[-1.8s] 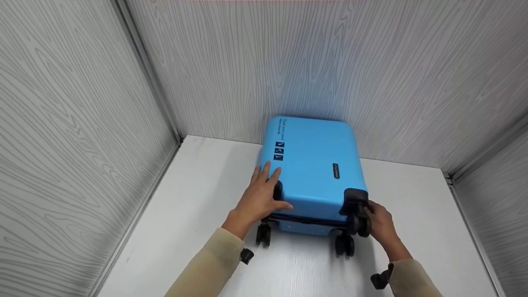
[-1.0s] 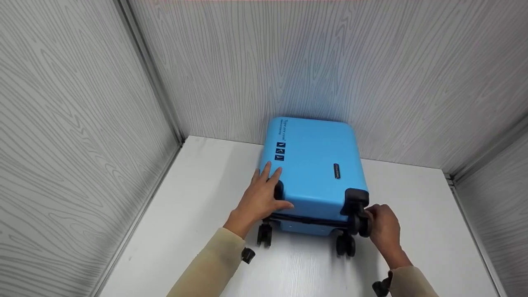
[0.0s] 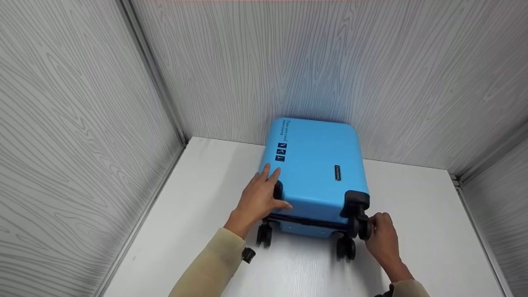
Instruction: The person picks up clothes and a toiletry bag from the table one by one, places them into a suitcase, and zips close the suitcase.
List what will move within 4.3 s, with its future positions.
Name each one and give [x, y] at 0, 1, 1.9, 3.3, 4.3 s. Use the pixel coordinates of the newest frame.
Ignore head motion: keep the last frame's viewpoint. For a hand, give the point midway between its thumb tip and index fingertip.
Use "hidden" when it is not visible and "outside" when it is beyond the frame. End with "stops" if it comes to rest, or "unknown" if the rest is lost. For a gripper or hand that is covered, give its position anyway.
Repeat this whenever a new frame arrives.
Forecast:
right hand: [366, 219] [361, 218] [351, 226] [325, 228] [304, 228]

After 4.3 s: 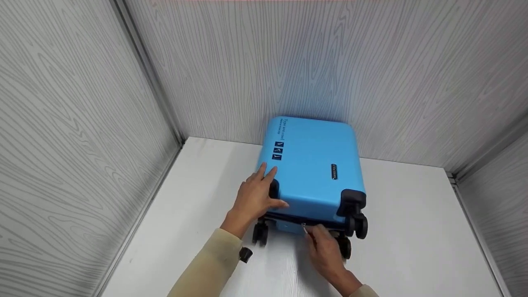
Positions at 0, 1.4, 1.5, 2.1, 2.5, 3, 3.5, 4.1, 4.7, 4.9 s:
right hand: [302, 228] [279, 224] [279, 224] [283, 223] [291, 215] [312, 193] [329, 187] stops

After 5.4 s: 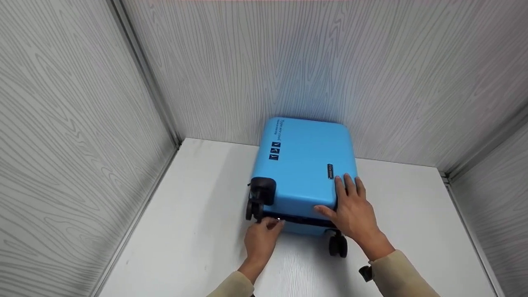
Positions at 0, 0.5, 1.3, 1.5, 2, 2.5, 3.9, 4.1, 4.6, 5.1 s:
left hand: [279, 218] [274, 218] [271, 222] [270, 221] [269, 221] [264, 220] [240, 208] [239, 201] [240, 188] [242, 184]

